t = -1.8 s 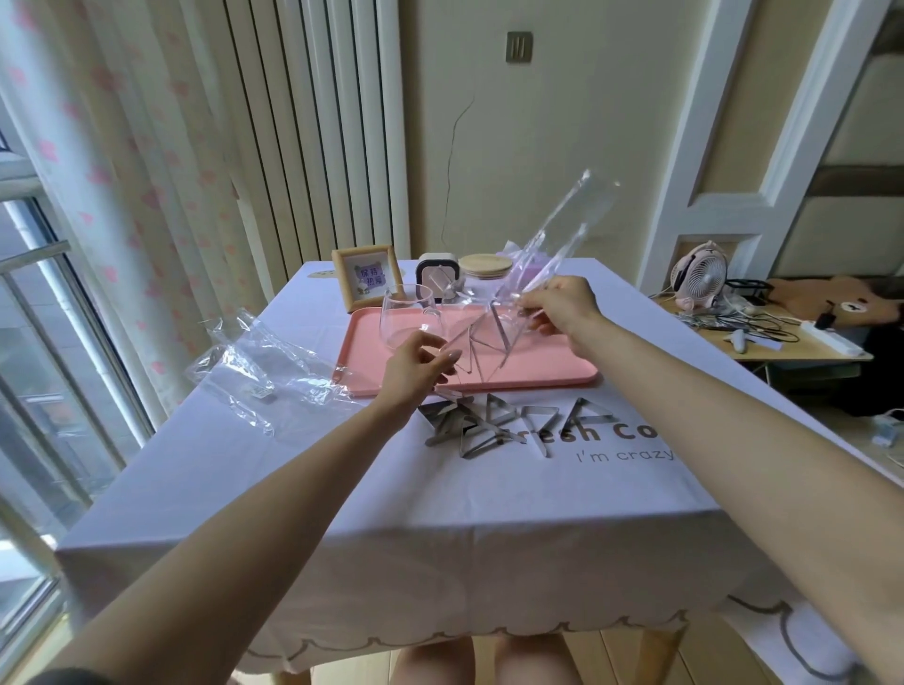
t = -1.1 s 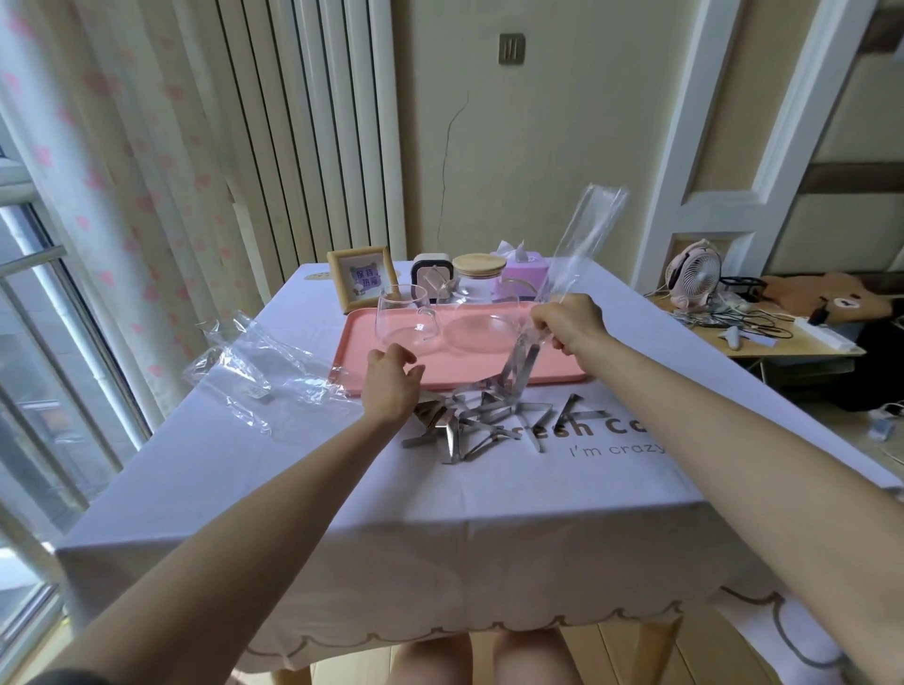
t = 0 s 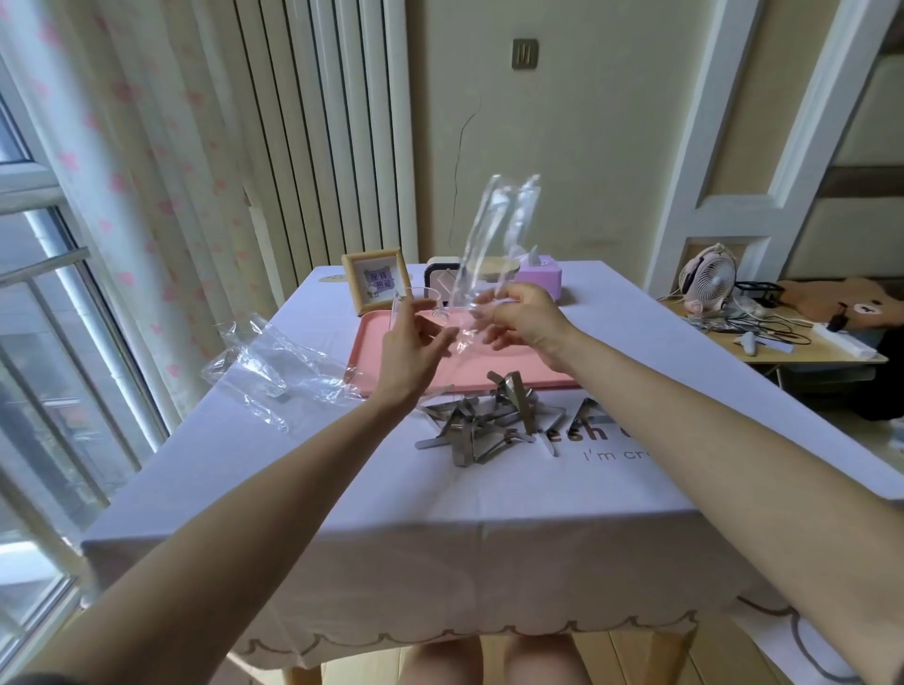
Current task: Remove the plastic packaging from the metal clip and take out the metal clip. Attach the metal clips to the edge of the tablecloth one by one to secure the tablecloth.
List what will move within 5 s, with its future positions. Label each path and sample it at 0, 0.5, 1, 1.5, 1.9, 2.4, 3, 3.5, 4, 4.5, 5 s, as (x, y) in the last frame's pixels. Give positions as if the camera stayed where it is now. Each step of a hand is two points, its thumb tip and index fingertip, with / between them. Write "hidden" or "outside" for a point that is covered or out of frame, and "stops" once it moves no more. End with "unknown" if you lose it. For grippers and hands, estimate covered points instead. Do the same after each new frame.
clear plastic bag: (490, 254) (294, 350) (289, 353) stops
metal tablecloth clip: (462, 443) (462, 443) (462, 443) (462, 440) (464, 444) (526, 482) (511, 503) (505, 524) (507, 535) (500, 537) (500, 532)
left hand: (457, 329)/(433, 307) (273, 362)/(277, 348) (304, 358)/(306, 350) (442, 403)/(431, 412) (458, 451)/(459, 460) (489, 470)/(495, 464) (499, 524)/(502, 494) (479, 535)/(485, 480) (484, 531)/(493, 494) (481, 526)/(494, 497) (476, 525)/(493, 497)
right hand: (473, 315)/(479, 305) (462, 337)/(462, 338) (482, 361)/(475, 356) (453, 446)/(467, 437) (456, 464)/(471, 478) (518, 507)/(528, 523) (511, 525)/(513, 538) (513, 545)/(512, 562) (512, 557)/(511, 586) (503, 553)/(505, 582) (500, 546)/(501, 574)

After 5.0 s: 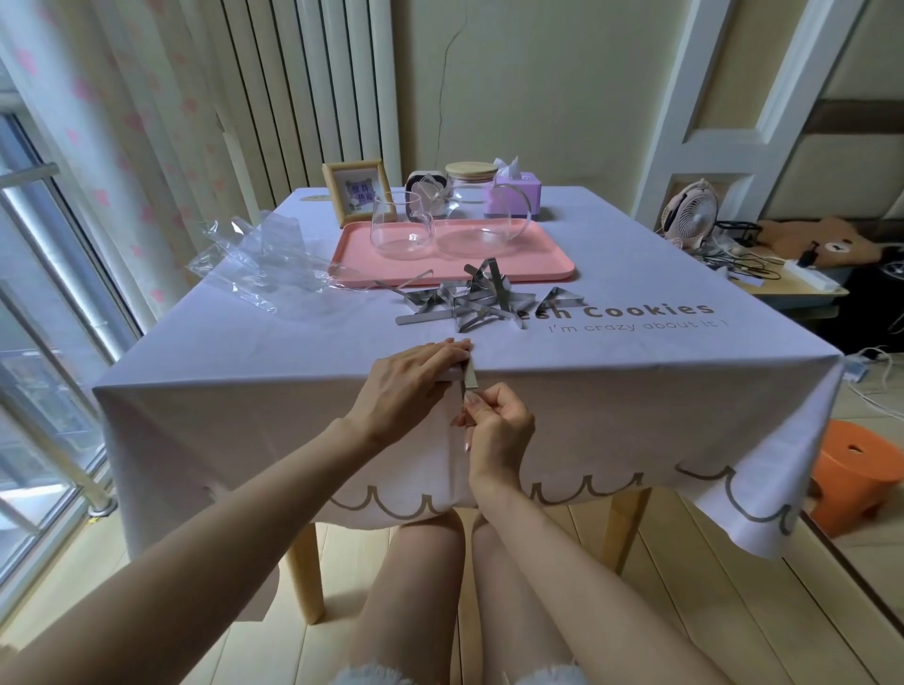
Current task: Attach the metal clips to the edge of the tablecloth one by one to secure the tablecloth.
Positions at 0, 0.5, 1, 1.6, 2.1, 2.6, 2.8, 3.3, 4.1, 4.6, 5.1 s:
metal tablecloth clip: hidden hidden hidden hidden (468, 313) (400, 277) (351, 283) (303, 282) (179, 345) (163, 378) (170, 380)
left hand: (449, 383)/(464, 357) (448, 386)/(463, 354) (470, 396)/(471, 348) (463, 379)/(465, 348) (467, 366)/(467, 346) (360, 365)/(372, 332) (330, 365)/(347, 335) (306, 352)/(312, 321) (156, 372)/(160, 338) (134, 394)/(164, 359) (149, 387)/(172, 352)
right hand: (470, 397)/(470, 414) (467, 386)/(462, 398) (474, 390)/(481, 358) (483, 382)/(480, 362) (462, 318)/(457, 314) (392, 288)/(418, 292) (357, 289)/(370, 294) (308, 300)/(309, 296) (192, 371)/(190, 366) (153, 401)/(168, 405) (163, 400)/(166, 413)

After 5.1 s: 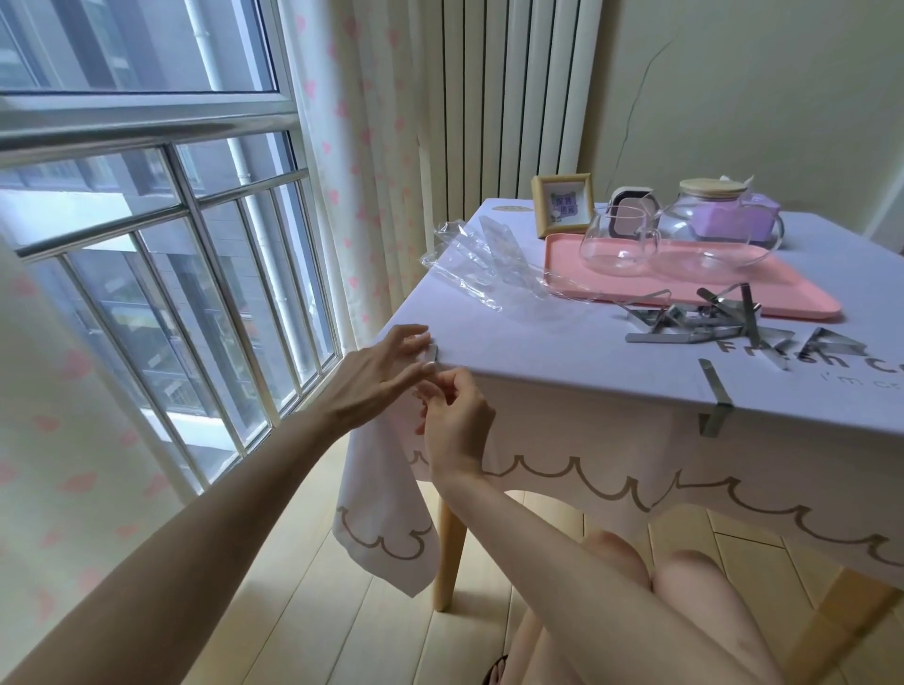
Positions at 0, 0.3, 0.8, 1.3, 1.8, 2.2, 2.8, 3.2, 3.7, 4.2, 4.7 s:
metal tablecloth clip: (431, 359) (426, 375) (421, 371) (419, 365) (425, 384) (425, 384) (432, 372) (441, 355) stops
left hand: (428, 362)/(430, 335) (422, 359)/(438, 340) (433, 383)/(440, 341) (421, 352)/(442, 340) (436, 395)/(444, 346) (434, 392)/(443, 339) (429, 383)/(441, 348) (431, 372)/(445, 343) (431, 368)/(428, 354) (441, 372)/(439, 329) (445, 371)/(446, 327)
right hand: (422, 375)/(424, 387) (422, 409)/(426, 386) (430, 368)/(432, 368) (428, 360)/(430, 368) (428, 391)/(438, 409) (423, 398)/(438, 407) (425, 390)/(456, 345) (425, 380)/(461, 351) (435, 381)/(463, 354) (441, 382)/(462, 359) (450, 386)/(461, 360)

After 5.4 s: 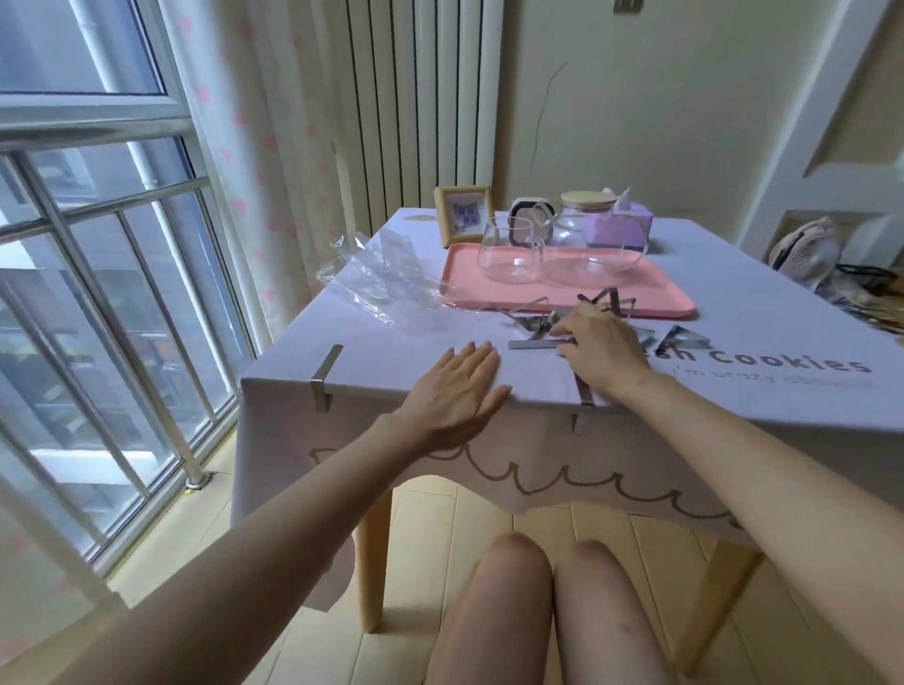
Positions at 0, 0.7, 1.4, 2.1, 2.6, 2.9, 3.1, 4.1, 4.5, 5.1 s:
metal tablecloth clip: (544, 340) (564, 320) (609, 334) (733, 386) (773, 387) (756, 372) (786, 361) outside outside outside
left hand: (507, 386)/(495, 348) (550, 324)/(535, 321) (621, 329)/(604, 344) (744, 356)/(737, 377) (773, 353)/(785, 376) (751, 333)/(751, 358) (794, 356)/(782, 372) outside outside outside
right hand: (563, 339)/(553, 332) (589, 319)/(590, 304) (631, 385)/(613, 349) (737, 385)/(716, 350) (780, 373)/(789, 345) (719, 361)/(717, 332) (754, 362)/(747, 336) outside outside outside

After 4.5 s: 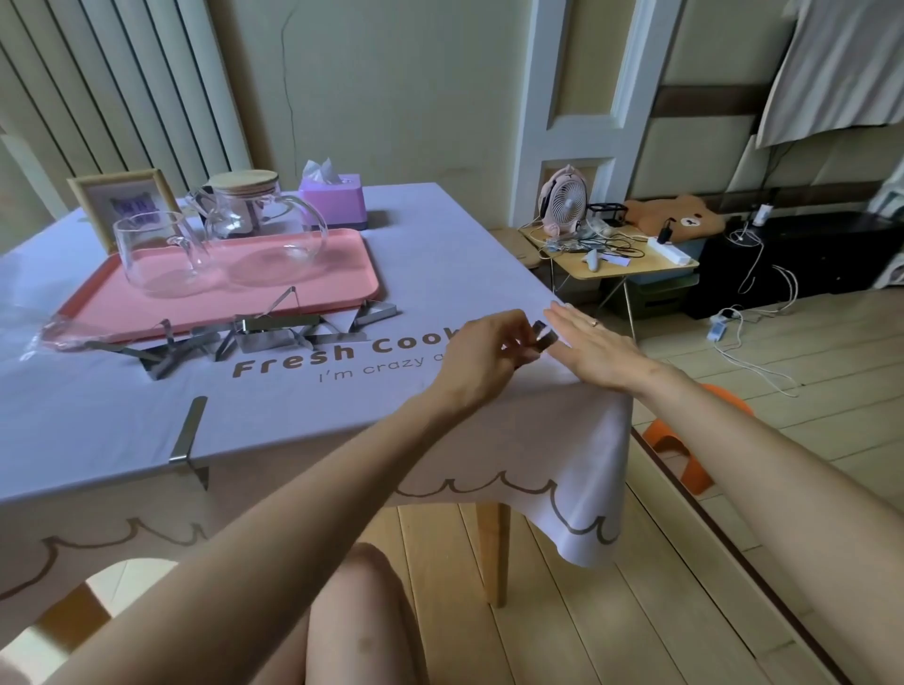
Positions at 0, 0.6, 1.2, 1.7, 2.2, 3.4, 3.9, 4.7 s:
metal tablecloth clip: (542, 338) (571, 362) (576, 365) (584, 384) (553, 399) (556, 419) (547, 406) (536, 390)
left hand: (533, 346)/(528, 345) (550, 362)/(550, 359) (559, 353)/(554, 347) (553, 339)/(552, 339) (551, 364)/(563, 349) (556, 377)/(564, 356) (559, 371)/(565, 356) (552, 405)/(559, 350)
right hand: (545, 341)/(545, 307) (580, 341)/(567, 317) (576, 380)/(582, 371) (572, 404)/(570, 413) (556, 407)/(541, 425) (538, 428)/(536, 426) (526, 410)/(531, 402) (555, 424)/(562, 373)

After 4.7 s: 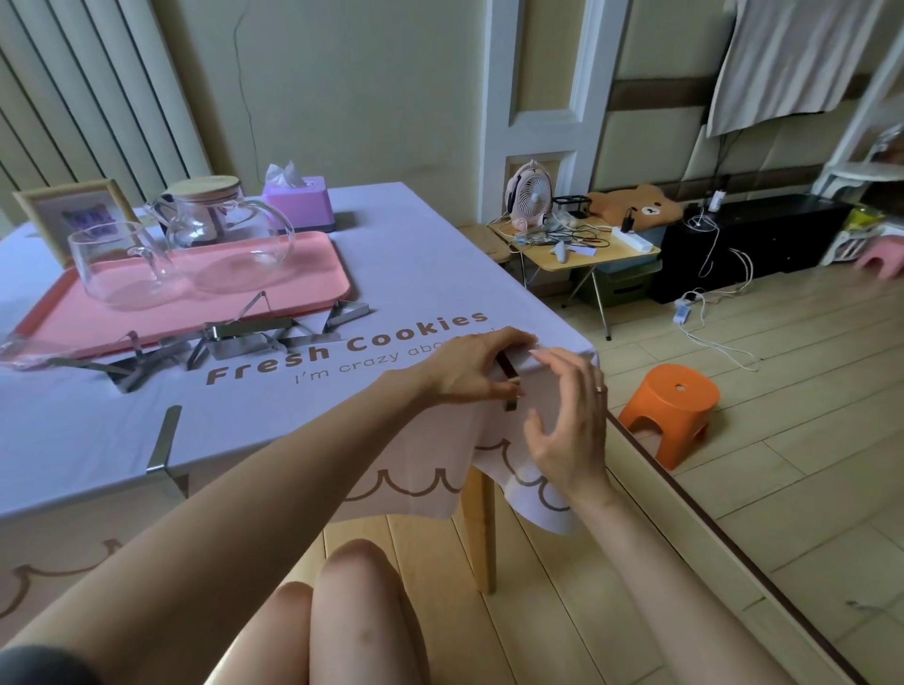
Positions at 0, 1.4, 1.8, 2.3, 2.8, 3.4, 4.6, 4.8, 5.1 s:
metal tablecloth clip: (347, 314) (347, 314) (347, 314) (347, 314) (347, 314) (328, 334) (426, 274) (449, 264) (441, 242)
small bunch of metal clips: (247, 332) (247, 332) (247, 332) (247, 332) (238, 333) (226, 334) (398, 293) (425, 283) (429, 253)
left hand: (524, 390)/(528, 338) (528, 374)/(500, 337) (510, 379)/(505, 326) (509, 376)/(502, 327) (315, 339)/(290, 302) (221, 339)/(220, 326) (386, 280)/(393, 283) (412, 270)/(419, 272) (433, 253)/(424, 244)
right hand: (528, 408)/(532, 359) (513, 394)/(525, 354) (517, 401)/(524, 354) (514, 402)/(525, 355) (435, 363)/(435, 343) (326, 342)/(318, 328) (445, 278)/(428, 266) (473, 266)/(453, 255) (462, 259)/(441, 239)

